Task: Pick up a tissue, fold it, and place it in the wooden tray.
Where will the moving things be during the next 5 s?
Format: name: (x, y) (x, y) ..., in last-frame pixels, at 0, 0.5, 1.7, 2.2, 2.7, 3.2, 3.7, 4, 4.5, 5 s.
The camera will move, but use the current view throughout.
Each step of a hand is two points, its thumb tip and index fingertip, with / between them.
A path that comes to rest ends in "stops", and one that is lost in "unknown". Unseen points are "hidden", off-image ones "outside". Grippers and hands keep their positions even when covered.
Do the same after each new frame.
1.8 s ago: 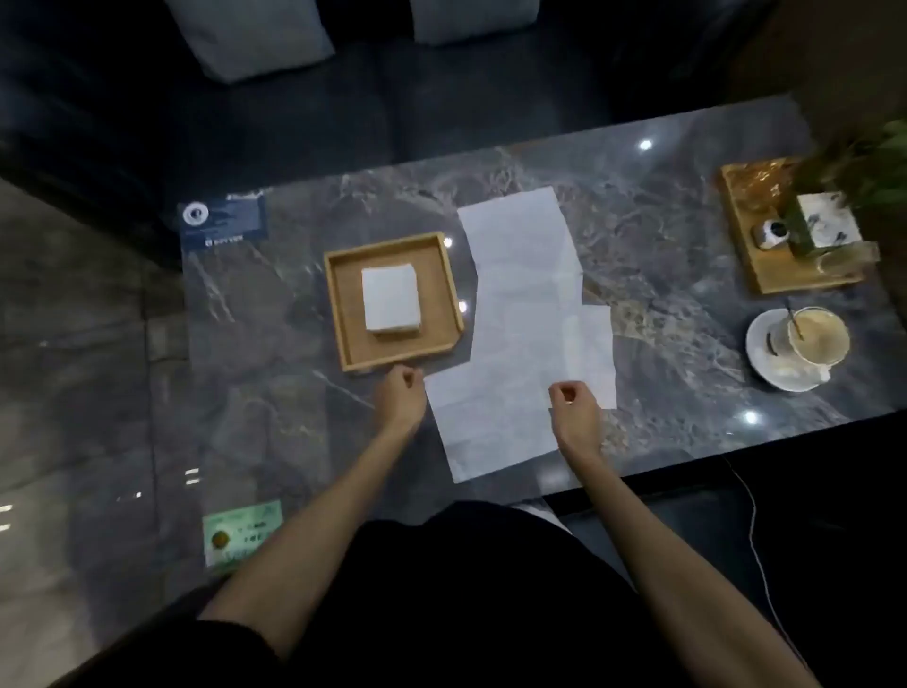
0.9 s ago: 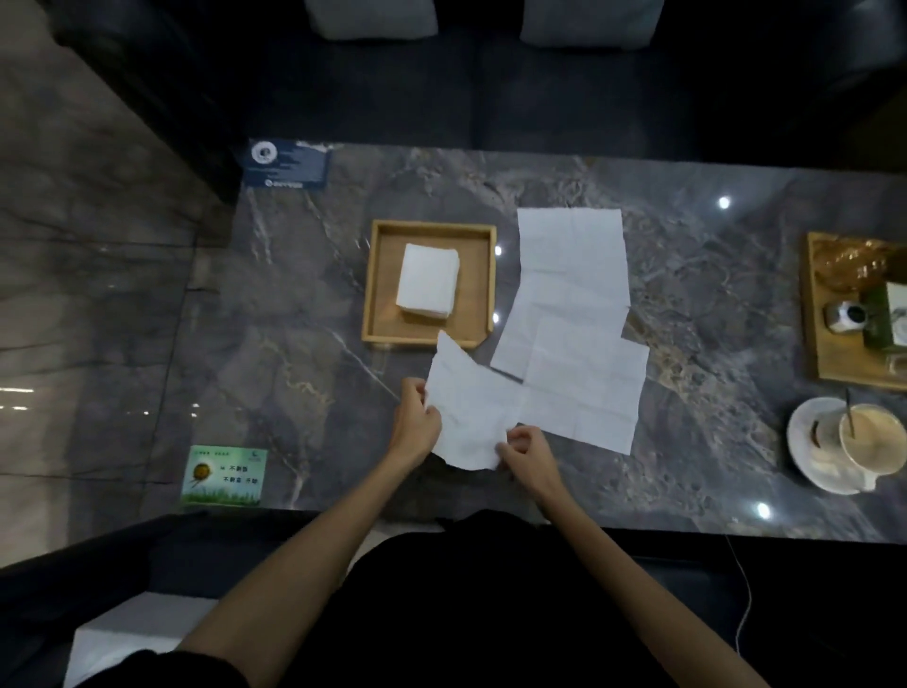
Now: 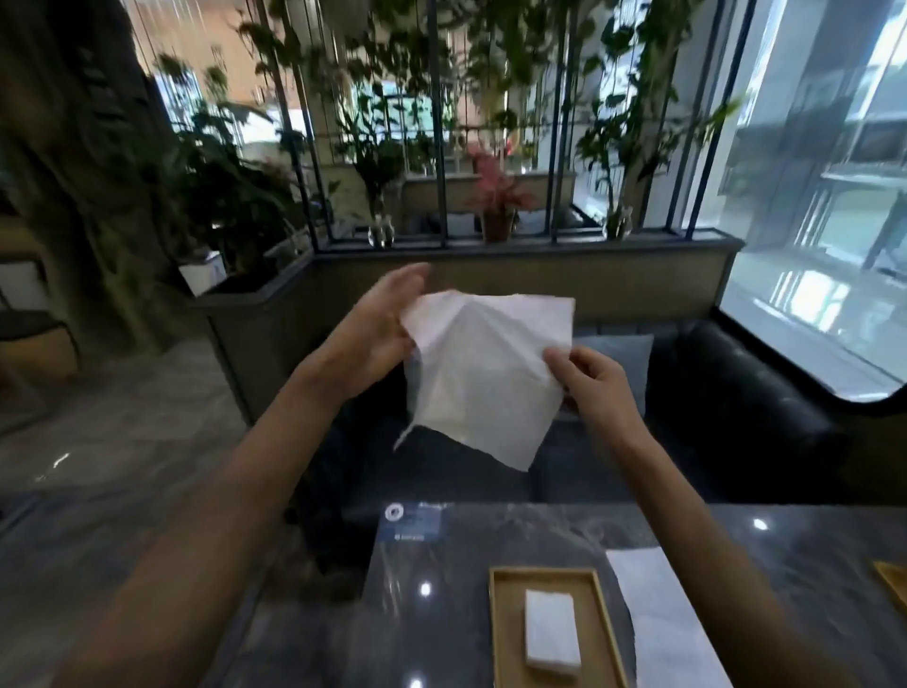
white paper tissue: (486, 372) (577, 352) (631, 204) (606, 211) (630, 254) (620, 246) (599, 252) (599, 247) (624, 252) (618, 237)
left hand: (423, 284)/(438, 283) (524, 320)/(531, 321) (521, 170)/(546, 165) (504, 180)/(525, 170) (594, 220)/(584, 191) (582, 198)/(585, 208) (555, 218)/(559, 224) (557, 223)/(559, 214) (556, 196)/(565, 191) (581, 219)/(579, 207)
right hand: (546, 351)/(539, 368) (647, 292)/(626, 300) (725, 156)/(717, 157) (708, 176)/(689, 162) (643, 164)/(614, 117) (650, 162)/(684, 79) (627, 205)/(616, 201) (633, 213)/(621, 198) (667, 186)/(654, 186) (678, 158)/(647, 154)

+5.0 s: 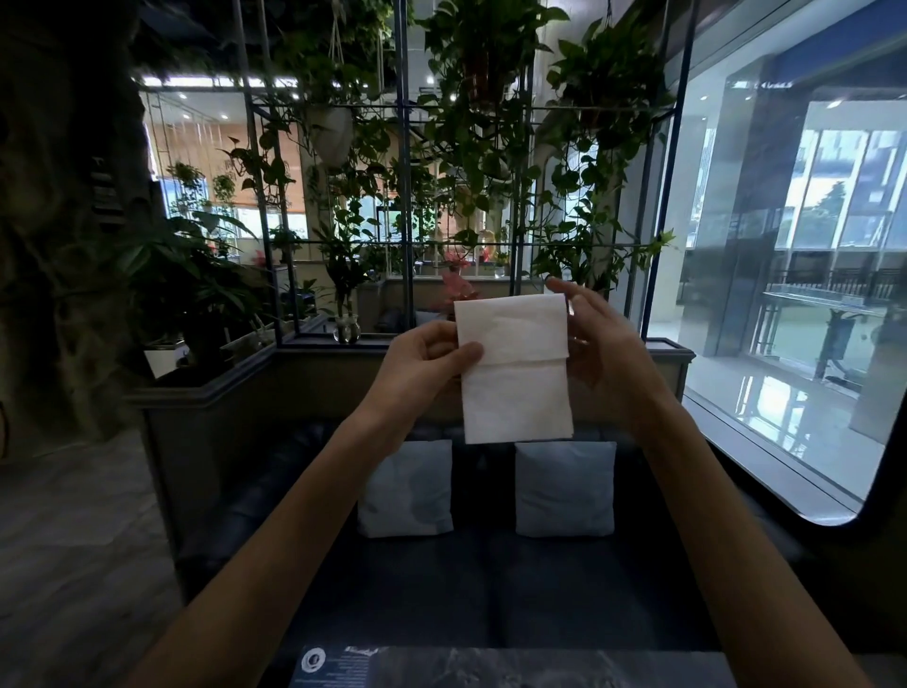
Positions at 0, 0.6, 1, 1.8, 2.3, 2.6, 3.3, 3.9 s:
white paper tissue: (514, 369) (507, 354) (511, 356) (496, 379) (476, 410) (484, 471) outside outside
left hand: (479, 348)/(480, 336) (468, 349)/(466, 333) (459, 334)/(475, 331) (466, 384)/(468, 366) (460, 404)/(465, 408) (462, 475)/(465, 475) outside outside
right hand: (569, 297)/(542, 291) (536, 340)/(532, 317) (547, 339)/(538, 343) (522, 344)/(522, 301) (506, 404)/(499, 395) (508, 467)/(503, 460) outside outside

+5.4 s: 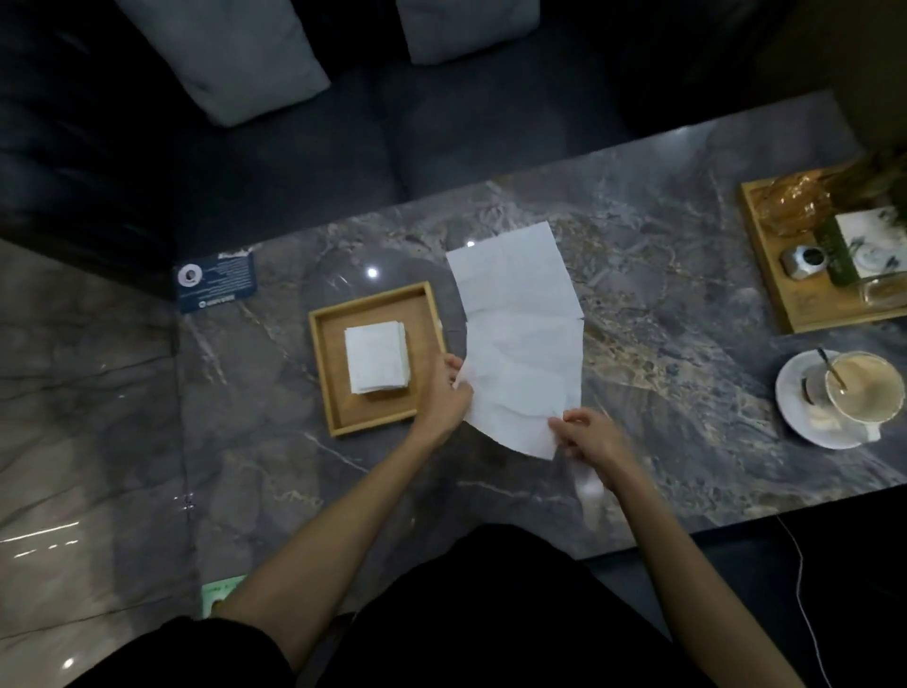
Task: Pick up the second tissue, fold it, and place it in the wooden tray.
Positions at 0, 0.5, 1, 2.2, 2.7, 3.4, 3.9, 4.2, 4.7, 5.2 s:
white paper tissue: (522, 401) (84, 294) outside hidden hidden hidden hidden hidden hidden hidden
left hand: (466, 383)/(466, 370) outside outside unknown
right hand: (552, 420)/(554, 427) (200, 283)/(206, 247) outside unknown

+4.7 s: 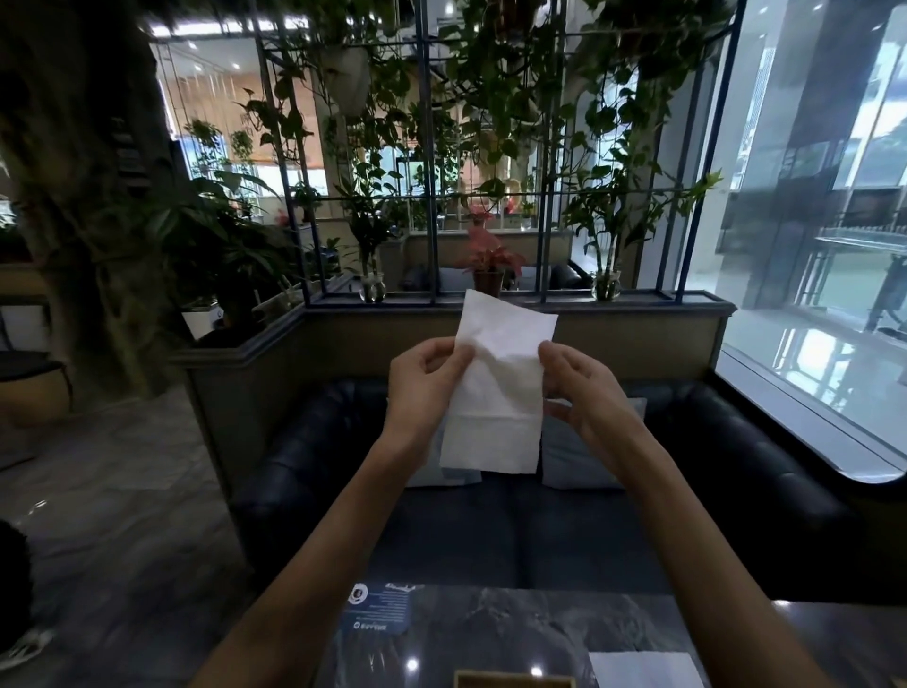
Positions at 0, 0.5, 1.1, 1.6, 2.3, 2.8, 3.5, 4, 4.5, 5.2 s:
white paper tissue: (499, 384) (512, 389) (510, 400) (505, 403) (501, 373) (537, 382) (523, 380) (523, 361) (512, 389) (509, 595)
left hand: (470, 346)/(472, 341) (474, 355)/(472, 347) (475, 350)/(466, 335) (472, 350)/(465, 337) (466, 333)/(466, 331) (518, 402)/(511, 338) (496, 354)/(492, 369) (488, 362)/(484, 357) (452, 417)/(463, 385) (491, 599)/(493, 600)
right hand: (539, 346)/(519, 355) (543, 357)/(551, 328) (545, 358)/(553, 320) (543, 359)/(545, 329) (541, 335)/(543, 326) (570, 316)/(558, 312) (541, 363)/(539, 384) (556, 354)/(558, 344) (527, 394)/(519, 389) (523, 591)/(519, 590)

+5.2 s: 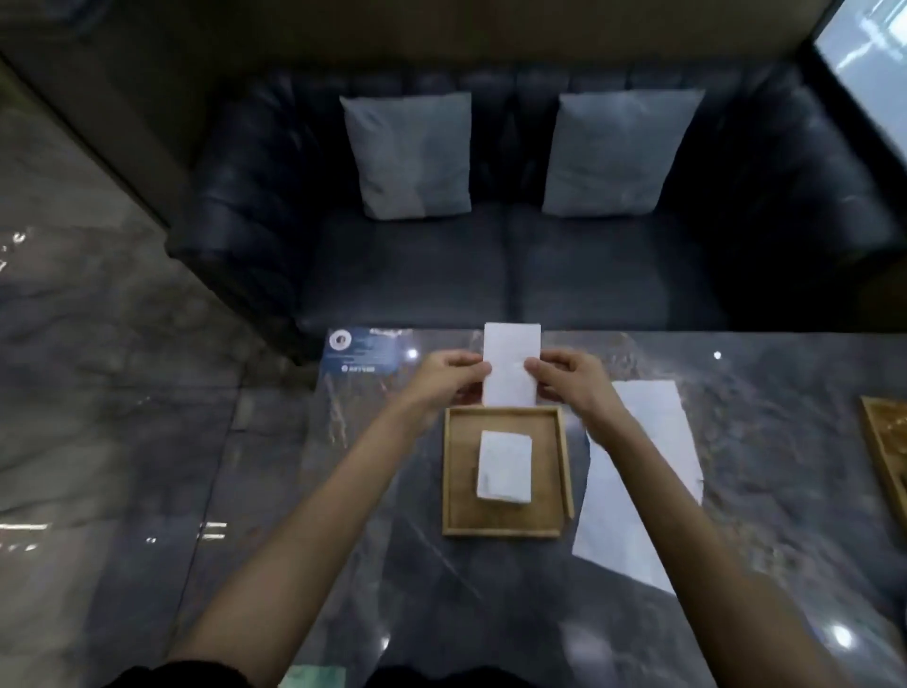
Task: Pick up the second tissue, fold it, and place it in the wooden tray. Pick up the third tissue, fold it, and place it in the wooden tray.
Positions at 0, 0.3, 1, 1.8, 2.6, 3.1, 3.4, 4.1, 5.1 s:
white paper tissue: (510, 365) (506, 445) (508, 461) stops
white paper tissue: (624, 522) (624, 522) (624, 522) (692, 517) (699, 517) (589, 322) (581, 383) (600, 250) hidden
left hand: (489, 371)/(490, 368) (489, 448)/(485, 447) (495, 450)/(492, 453) (614, 525)/(607, 528) (592, 350)/(618, 327) (382, 165)/(485, 201) (466, 227)/(487, 228) (382, 167)/(396, 103) outside
right hand: (529, 362)/(524, 360) (526, 440)/(528, 439) (561, 463)/(562, 465) (704, 561)/(701, 567) (633, 371)/(613, 337) (696, 209)/(700, 167) (653, 292)/(651, 256) (745, 161)/(775, 31) outside

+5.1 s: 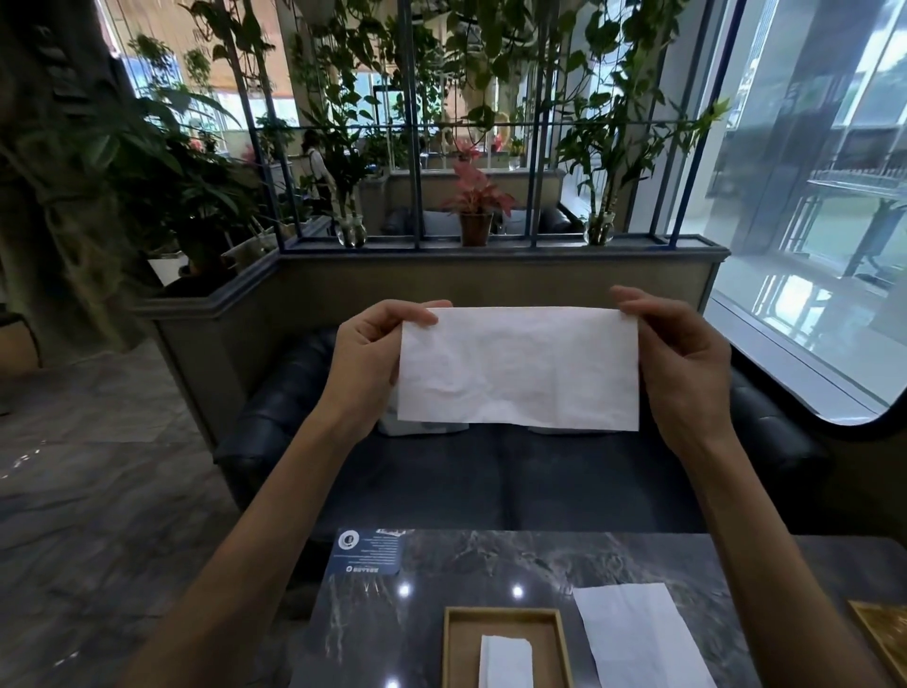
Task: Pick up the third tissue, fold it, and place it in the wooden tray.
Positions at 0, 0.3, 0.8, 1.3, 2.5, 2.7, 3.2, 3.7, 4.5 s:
white paper tissue: (519, 367) (505, 364) (502, 364) (505, 361) (480, 383) (497, 371) (521, 351) (509, 345) (519, 355)
left hand: (421, 324)/(437, 324) (407, 319)/(423, 313) (395, 315)/(418, 307) (401, 325)/(423, 312) (433, 333)/(416, 307) (452, 326)/(449, 308) (486, 321)/(461, 282) (493, 343)/(482, 308) (485, 336)/(488, 339)
right hand: (626, 320)/(624, 303) (616, 322)/(611, 316) (615, 321)/(603, 322) (593, 319)/(583, 305) (514, 344)/(514, 313) (530, 316)/(532, 301) (561, 281)/(565, 273) (528, 347)/(531, 285) (562, 317)/(547, 354)

